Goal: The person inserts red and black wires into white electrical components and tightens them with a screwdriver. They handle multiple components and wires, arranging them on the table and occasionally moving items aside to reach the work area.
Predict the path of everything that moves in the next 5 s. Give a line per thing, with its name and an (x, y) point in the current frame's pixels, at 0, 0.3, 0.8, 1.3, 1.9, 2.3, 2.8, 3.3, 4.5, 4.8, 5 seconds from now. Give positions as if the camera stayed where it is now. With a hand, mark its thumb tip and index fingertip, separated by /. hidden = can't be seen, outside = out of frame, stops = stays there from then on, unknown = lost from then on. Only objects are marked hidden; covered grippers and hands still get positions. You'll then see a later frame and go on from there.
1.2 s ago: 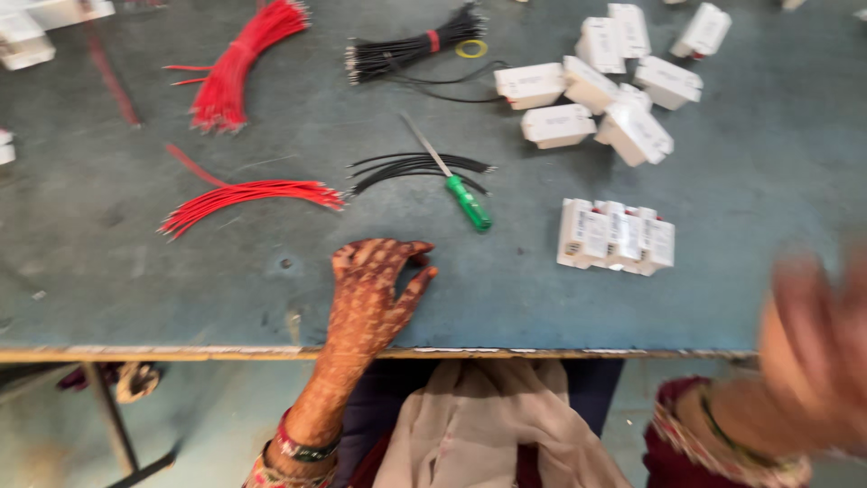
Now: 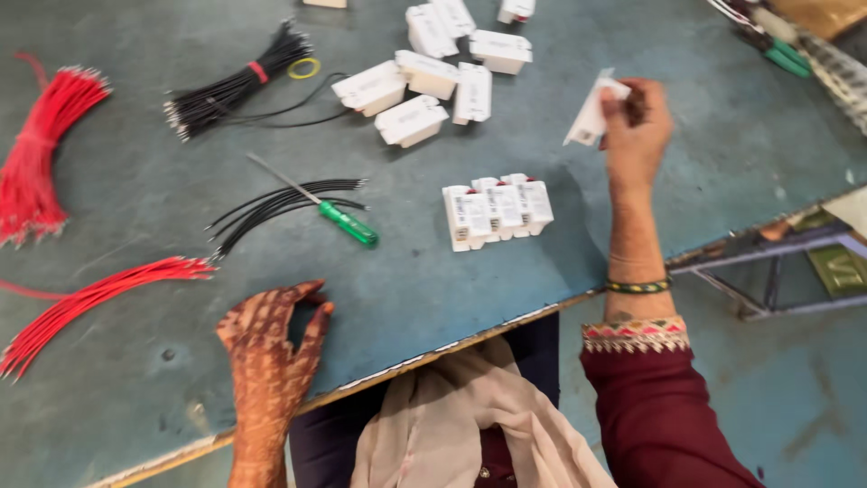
white electrical component: (595, 110) (550, 149) (558, 200) stops
white electrical component: (471, 94) (471, 94) (471, 94) (472, 91) (517, 93) (585, 126) (585, 175) (574, 185) (486, 188) stops
green-handled screwdriver: (332, 213) (332, 213) (332, 213) (332, 213) (332, 213) (332, 213) (332, 213) (332, 213) (321, 236) (292, 229) (344, 170)
left hand: (330, 307)/(317, 285) (322, 307)/(310, 287) (323, 309)/(311, 289) (334, 305)/(322, 283) (340, 308)/(329, 285) (334, 307)/(323, 284) (336, 307)/(323, 281) (352, 298)/(339, 273) (379, 291)/(361, 270) (377, 296)/(361, 272) (371, 293)/(358, 269)
right hand: (602, 92)/(617, 84) (552, 130)/(563, 121) (554, 187)/(558, 162) (457, 113)/(483, 66) (528, 84)/(531, 59) (597, 93)/(599, 91) (558, 150)/(586, 144) (552, 174)/(556, 161) (349, 243)/(324, 234) (330, 227)/(315, 211) (400, 169)/(398, 136)

